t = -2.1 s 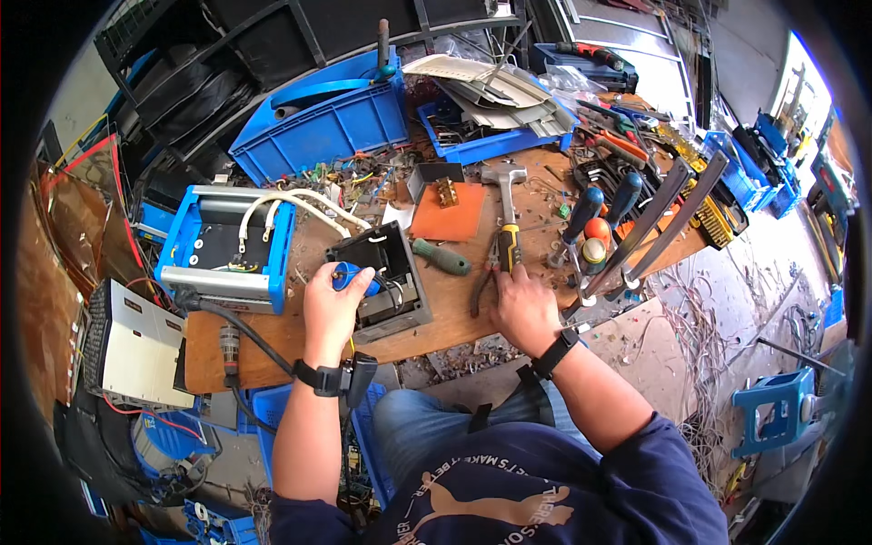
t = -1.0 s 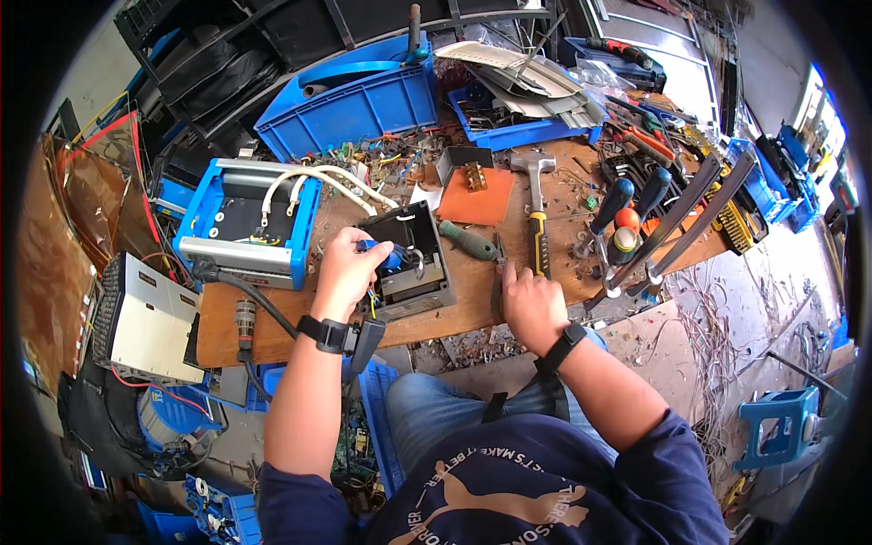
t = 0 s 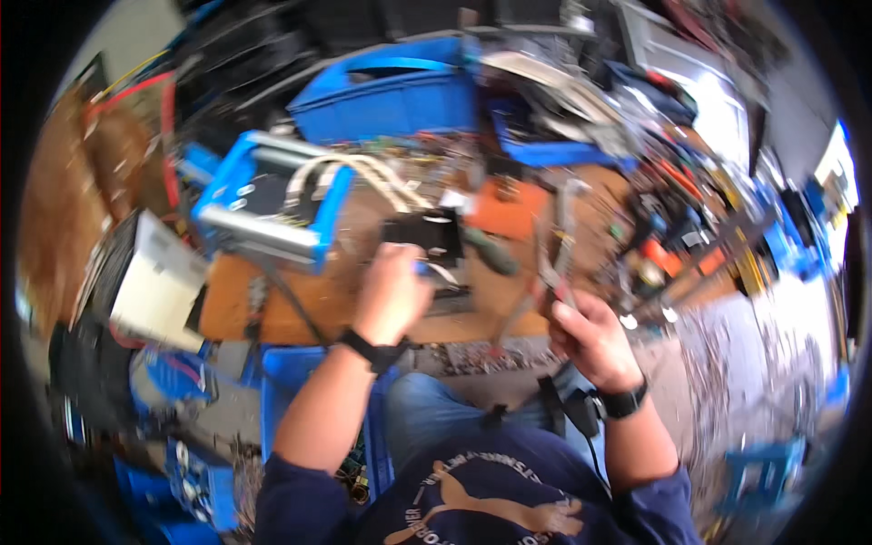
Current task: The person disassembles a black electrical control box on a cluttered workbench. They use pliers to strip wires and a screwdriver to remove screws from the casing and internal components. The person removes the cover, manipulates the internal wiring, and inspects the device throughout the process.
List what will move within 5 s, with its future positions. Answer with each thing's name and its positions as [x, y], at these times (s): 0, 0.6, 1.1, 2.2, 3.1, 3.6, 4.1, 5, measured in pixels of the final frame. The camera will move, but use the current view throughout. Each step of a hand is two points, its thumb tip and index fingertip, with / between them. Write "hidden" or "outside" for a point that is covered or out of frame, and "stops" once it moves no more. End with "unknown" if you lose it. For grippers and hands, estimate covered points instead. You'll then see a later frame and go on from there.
blue cylindrical component: [420, 268] hidden hidden [502, 223] [466, 261] [426, 281] [437, 266] [474, 269]
red-handled pliers: [545, 283] [510, 258] [542, 259] hidden [538, 293] [508, 310] [486, 307] [491, 311]
left hand: [418, 280]/[418, 259] [462, 246]/[463, 236] [465, 253]/[458, 242] [510, 235]/[487, 205] [476, 265]/[455, 242] [442, 294]/[426, 262] [451, 275]/[440, 245] [477, 276]/[463, 258]
right hand: [558, 309]/[543, 309] [529, 267]/[525, 263] [568, 268]/[548, 264] [540, 275]/[532, 282] [550, 319]/[545, 310] [514, 325]/[511, 329] [482, 308]/[482, 322] [515, 277]/[499, 287]

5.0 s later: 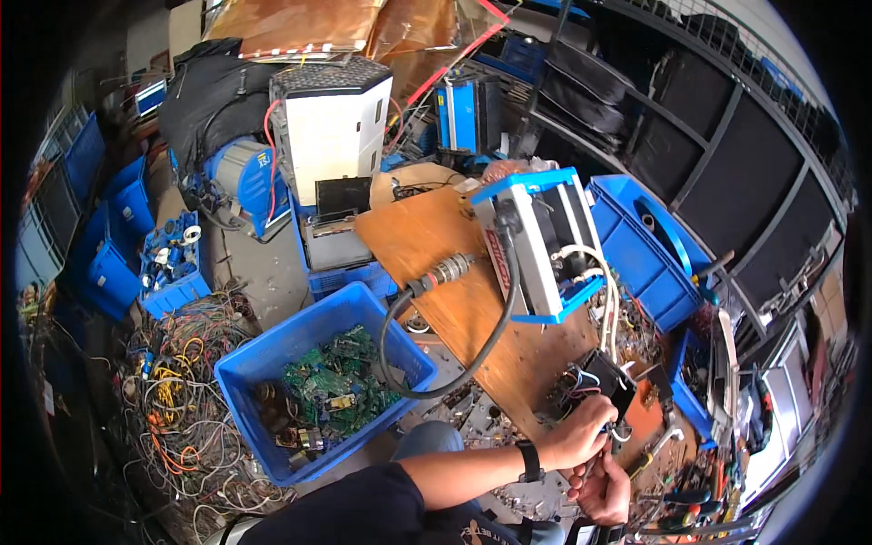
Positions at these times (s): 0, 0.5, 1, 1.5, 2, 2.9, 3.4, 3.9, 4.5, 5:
blue cylindrical component: [606, 429] [584, 398] [475, 368] hidden hidden hidden hidden hidden hidden hidden
red-handled pliers: [594, 463] [611, 452] [604, 479] [612, 489] [609, 494] [639, 477] hidden hidden hidden hidden
orange square board with brass terminals: [644, 409] [644, 409] [644, 409] [644, 409] [644, 409] [644, 409] [644, 409] [631, 397] [636, 384] [687, 367]
left hand: [601, 433]/[612, 418] [599, 390]/[593, 378] [470, 336]/[494, 344] [340, 390]/[343, 395] [353, 303]/[357, 305] [369, 333]/[374, 324] [411, 386]/[419, 380] [388, 400]/[398, 390] [399, 408]/[408, 398] [461, 427]/[469, 413]
right hand: [612, 452]/[597, 448] [596, 469]/[581, 475] [604, 492]/[591, 482] [607, 499]/[595, 496] [603, 508]/[597, 497] [613, 479]/[616, 483] [632, 434]/[636, 437] [616, 426]/[636, 396] [629, 401]/[639, 389] [697, 381]/[694, 369]

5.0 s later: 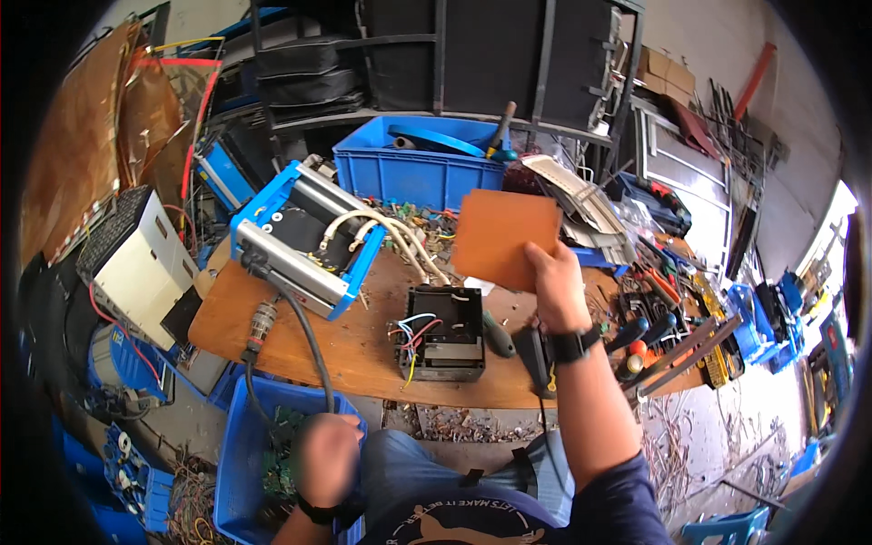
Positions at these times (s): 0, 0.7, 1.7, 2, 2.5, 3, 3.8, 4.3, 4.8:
orange square board with brass terminals: [505, 240] [334, 471] hidden hidden hidden hidden hidden hidden hidden
green-handled screwdriver: [497, 335] [497, 335] [497, 335] [497, 335] [497, 335] [497, 335] [543, 336] [563, 313] [553, 294]
left hand: [358, 437]/[353, 422] [331, 480]/[332, 462] [266, 427]/[268, 423] [256, 412]/[256, 406] [387, 354]/[380, 349] [402, 337]/[395, 329] [401, 335]/[386, 326] [408, 336]/[397, 331] [420, 338]/[405, 329]
right hand: [529, 243]/[520, 234] [380, 463]/[373, 442] [463, 481]/[456, 462] [463, 478]/[458, 461] [484, 465]/[477, 449] [509, 411]/[511, 399] [537, 350]/[535, 351] [556, 330]/[556, 320] [496, 294]/[493, 290]

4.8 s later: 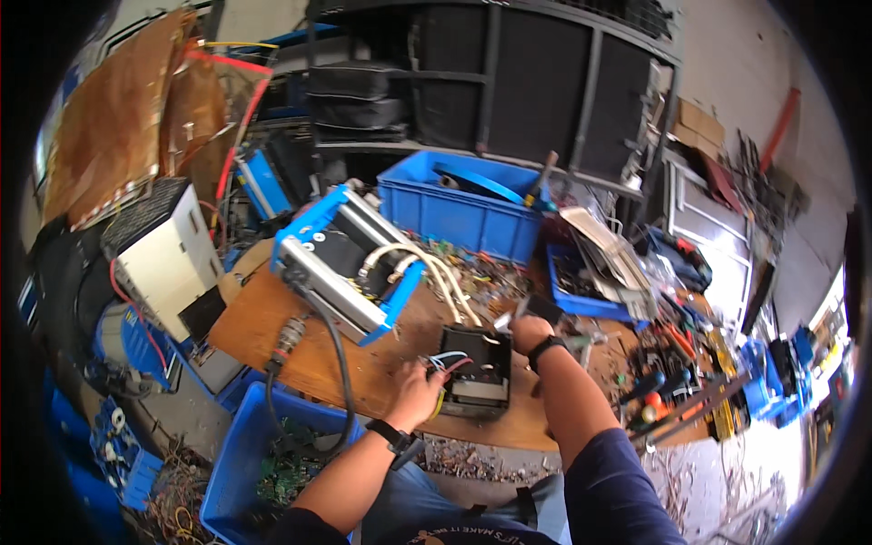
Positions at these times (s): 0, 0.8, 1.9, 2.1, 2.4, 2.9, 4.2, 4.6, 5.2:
black control box with white cables: [476, 369] [476, 369] [476, 369] [476, 369] [476, 369] [476, 369] [466, 384] stops
white plastic sheet: [505, 322] [464, 368] [187, 348] hidden hidden hidden hidden hidden hidden
left hand: [440, 373]/[426, 363] [422, 385]/[410, 349] [185, 355]/[196, 361] [207, 357]/[212, 362] [240, 426]/[244, 427] [317, 404]/[332, 397] [428, 418]/[422, 401] [433, 402]/[422, 379] [449, 371]/[448, 367]
right hand: [515, 338]/[512, 334] [486, 369]/[483, 370] [486, 499]/[486, 485] [479, 507]/[478, 493] [471, 502]/[471, 489] [509, 419]/[523, 392] [493, 422]/[511, 392] [491, 435]/[514, 399] [491, 435]/[513, 399]

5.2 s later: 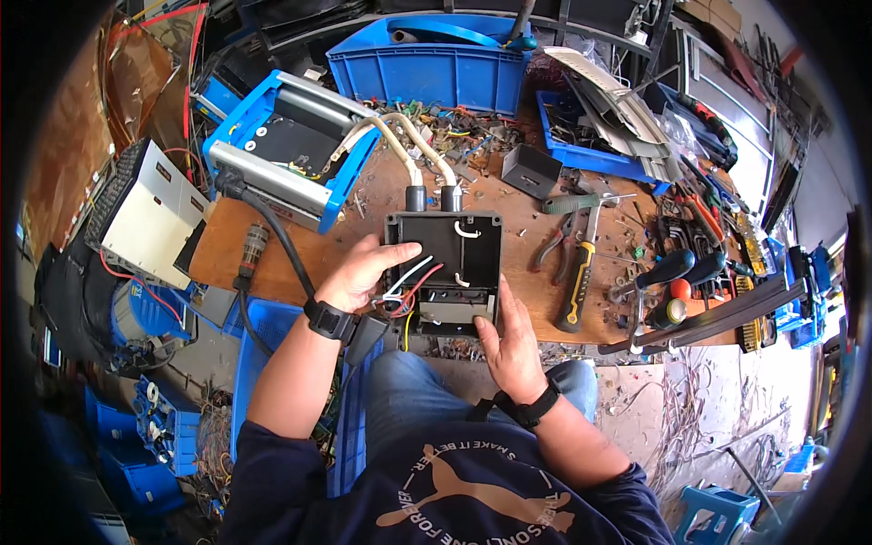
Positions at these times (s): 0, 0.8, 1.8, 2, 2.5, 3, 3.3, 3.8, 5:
black control box with white cables: [444, 270] [442, 274] [441, 223] [454, 229] [446, 216] [434, 227] [439, 233] [422, 290] [464, 303]
left hand: [416, 247]/[420, 242] [419, 261]/[420, 228] [401, 276]/[392, 191] [416, 258]/[403, 190] [389, 194]/[391, 168] [385, 166]/[403, 165] [395, 176]/[407, 181] [355, 251]/[384, 263] [406, 289]/[434, 292]
right hand: [479, 324]/[504, 277] [494, 243]/[502, 230] [469, 262]/[494, 177] [481, 260]/[502, 181] [455, 180]/[476, 155] [459, 193]/[484, 166] [470, 218]/[493, 182] [444, 311]/[491, 250] [502, 322]/[485, 320]

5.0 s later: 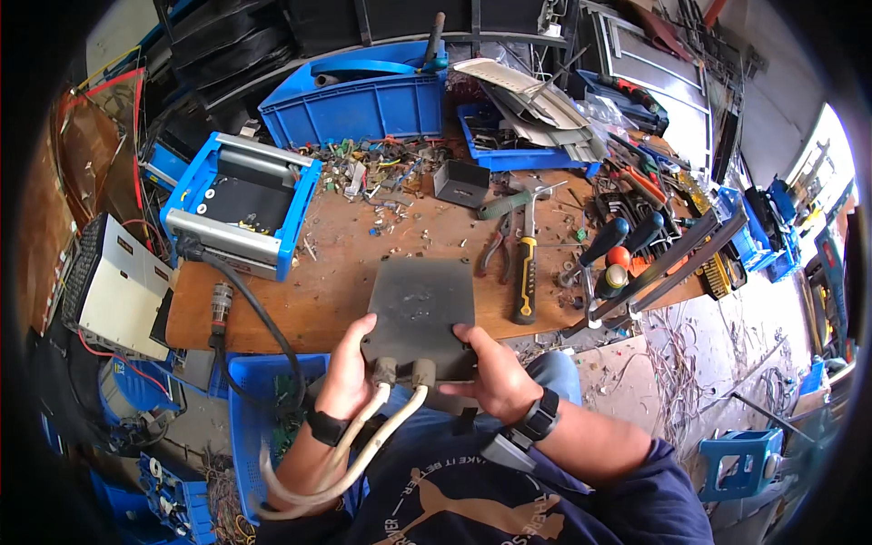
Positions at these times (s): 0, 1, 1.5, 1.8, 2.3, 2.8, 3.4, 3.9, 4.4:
black control box with white cables: [421, 317] [402, 301] [407, 281] [405, 277] [398, 224] [397, 223] [398, 221] [400, 212] [402, 209]
left hand: [366, 315]/[394, 313] [347, 289]/[379, 288] [351, 276]/[381, 278] [345, 257]/[379, 260] [360, 221]/[360, 235] [367, 265]/[363, 264] [383, 259]/[372, 265] [371, 251]/[366, 252] [368, 247]/[368, 245]
right hand: [459, 327]/[445, 329] [439, 292]/[422, 306] [442, 272]/[428, 285] [442, 254]/[430, 274] [437, 242]/[435, 170] [442, 222]/[431, 166] [441, 214]/[427, 160] [433, 193]/[424, 153] [431, 182]/[424, 152]

